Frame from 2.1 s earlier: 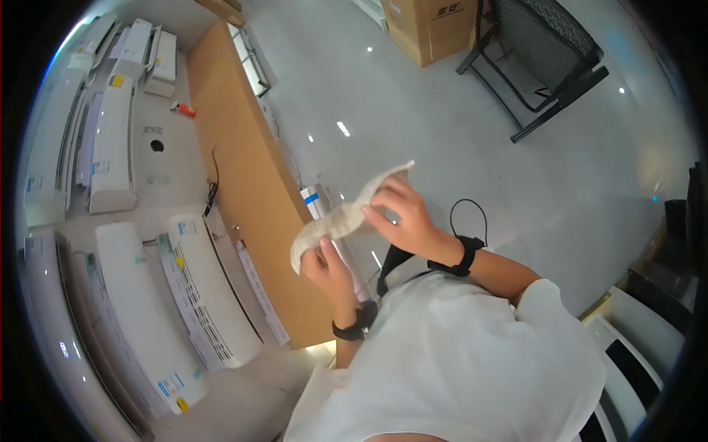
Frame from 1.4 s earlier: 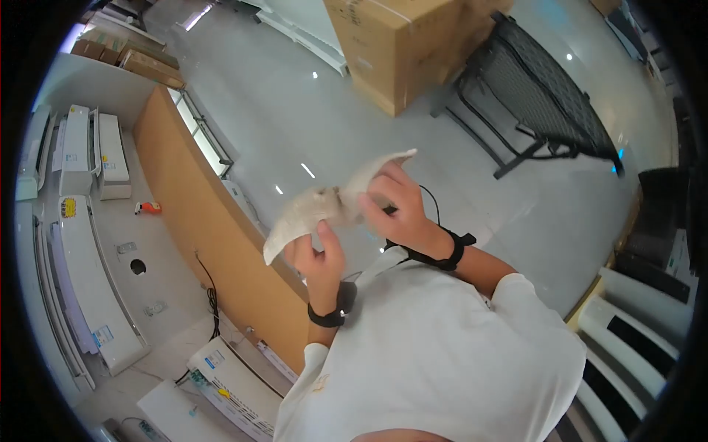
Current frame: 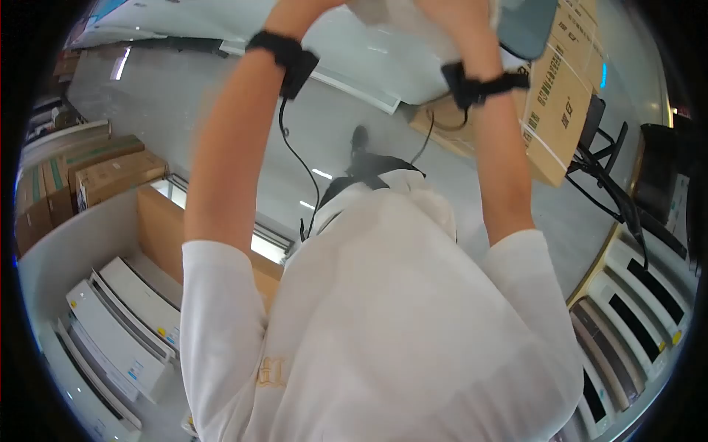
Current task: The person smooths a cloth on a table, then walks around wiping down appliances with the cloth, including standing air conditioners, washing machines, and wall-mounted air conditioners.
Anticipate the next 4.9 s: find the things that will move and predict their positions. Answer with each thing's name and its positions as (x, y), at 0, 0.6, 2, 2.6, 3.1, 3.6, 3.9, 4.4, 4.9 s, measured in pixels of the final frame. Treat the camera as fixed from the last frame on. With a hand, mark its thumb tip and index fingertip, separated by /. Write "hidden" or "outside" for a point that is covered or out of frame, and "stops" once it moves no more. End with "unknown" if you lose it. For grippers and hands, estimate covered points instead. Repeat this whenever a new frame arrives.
beige cloth towel: (404, 17) outside outside outside outside outside outside outside outside

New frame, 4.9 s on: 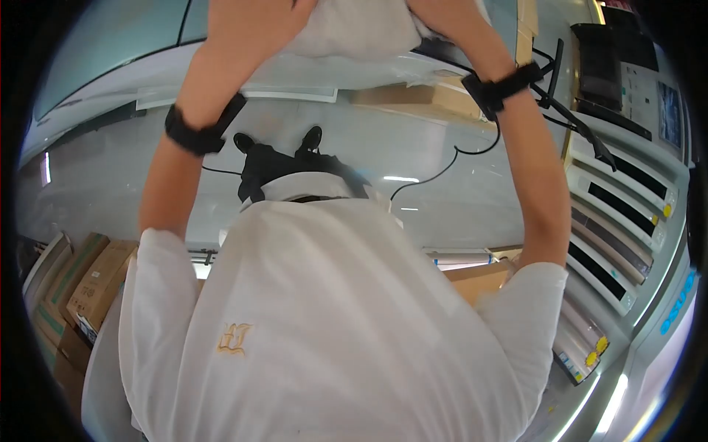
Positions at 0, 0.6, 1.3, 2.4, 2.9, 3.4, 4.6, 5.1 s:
beige cloth towel: (356, 24) (201, 57) (45, 121) hidden hidden hidden hidden hidden
left hand: (303, 2)/outside (158, 34)/(137, 10) (57, 148)/(45, 142) unknown
right hand: outside (212, 18)/outside (60, 128)/(58, 105) unknown

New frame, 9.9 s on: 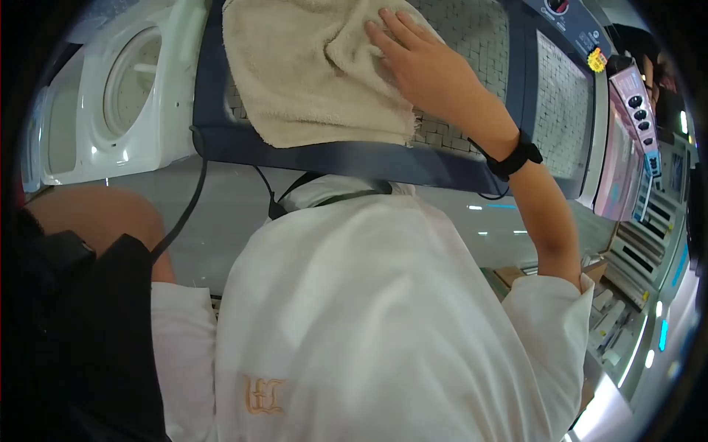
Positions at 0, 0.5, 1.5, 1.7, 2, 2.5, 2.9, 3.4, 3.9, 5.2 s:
beige cloth towel: (321, 69) (331, 99) (411, 140) (433, 147) (500, 151) (512, 136) (500, 128) (191, 257) (172, 280) (85, 215)
round translucent plastic tub cover: hidden hidden hidden hidden hidden hidden hidden hidden (118, 3) (87, 93)
left hand: (309, 188)/(354, 136) (281, 71)/(268, 24) (410, 143)/(418, 91) (415, 175)/(433, 134) (506, 134)/(513, 98) (516, 177)/(526, 146) (488, 185)/(485, 162) (204, 286)/(187, 254) (161, 296)/(156, 281) (77, 232)/(79, 222)
right hand: (387, 59)/(375, 26) (387, 95)/(376, 59) (456, 116)/(446, 91) (481, 176)/(469, 146) (536, 106)/(531, 91) (551, 168)/(551, 147) (499, 177)/(505, 149) (242, 313)/(202, 297) unknown

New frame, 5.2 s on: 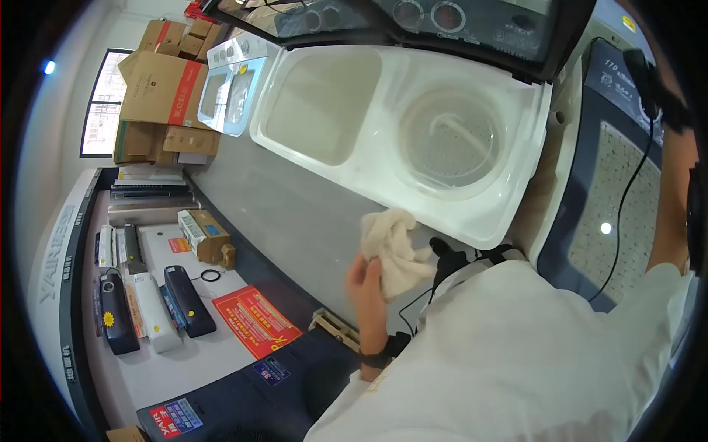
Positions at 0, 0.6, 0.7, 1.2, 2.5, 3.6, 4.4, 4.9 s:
beige cloth towel: (395, 250) (314, 285) (315, 283) (297, 284) (296, 191) (292, 257) (319, 195) (358, 190)
dark-framed glass spin tub lid: (470, 28) (428, 137) (432, 137) (437, 137) stops
dark-framed glass wash tub lid: (304, 21) (304, 21) (304, 21) (304, 21) (274, 38) (308, 106) (313, 97) (313, 97)
left hand: (375, 259)/(376, 247) (302, 311)/(292, 295) (302, 309)/(291, 293) (289, 304)/(281, 291) (301, 230)/(295, 220) (276, 271)/(276, 269) (308, 214)/(303, 215) (308, 184)/(318, 169)

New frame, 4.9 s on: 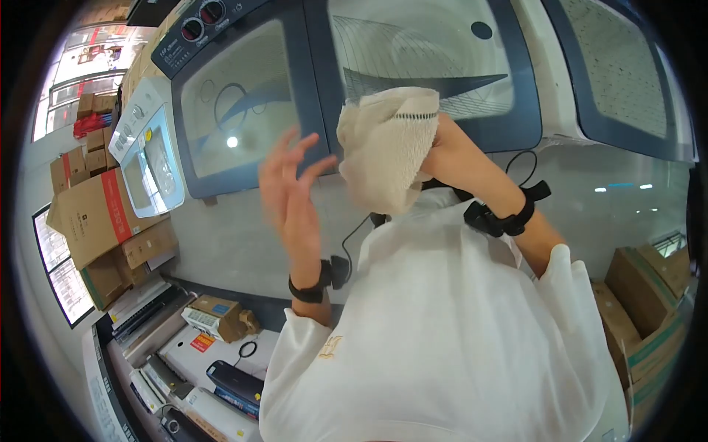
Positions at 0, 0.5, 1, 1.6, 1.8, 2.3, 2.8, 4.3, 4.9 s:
beige cloth towel: (387, 146) (364, 114) (332, 78) (363, 44) (345, 71) (363, 27) (352, 28) (274, 129) (234, 131)
left hand: (316, 178)/(316, 149) (292, 128)/(293, 121) (303, 113)/(289, 79) (331, 79)/(327, 36) (326, 128)/(327, 79) (374, 78)/(366, 35) (354, 55)/(345, 16) (280, 174)/(264, 137) (255, 178)/(233, 147)
right hand: (387, 150)/(372, 128) (409, 101)/(413, 76) (370, 90)/(358, 54) (406, 62)/(401, 28) (407, 110)/(394, 73) (409, 59)/(396, 41) (413, 35)/(405, 27) (337, 109)/(307, 107) (281, 155)/(262, 151)

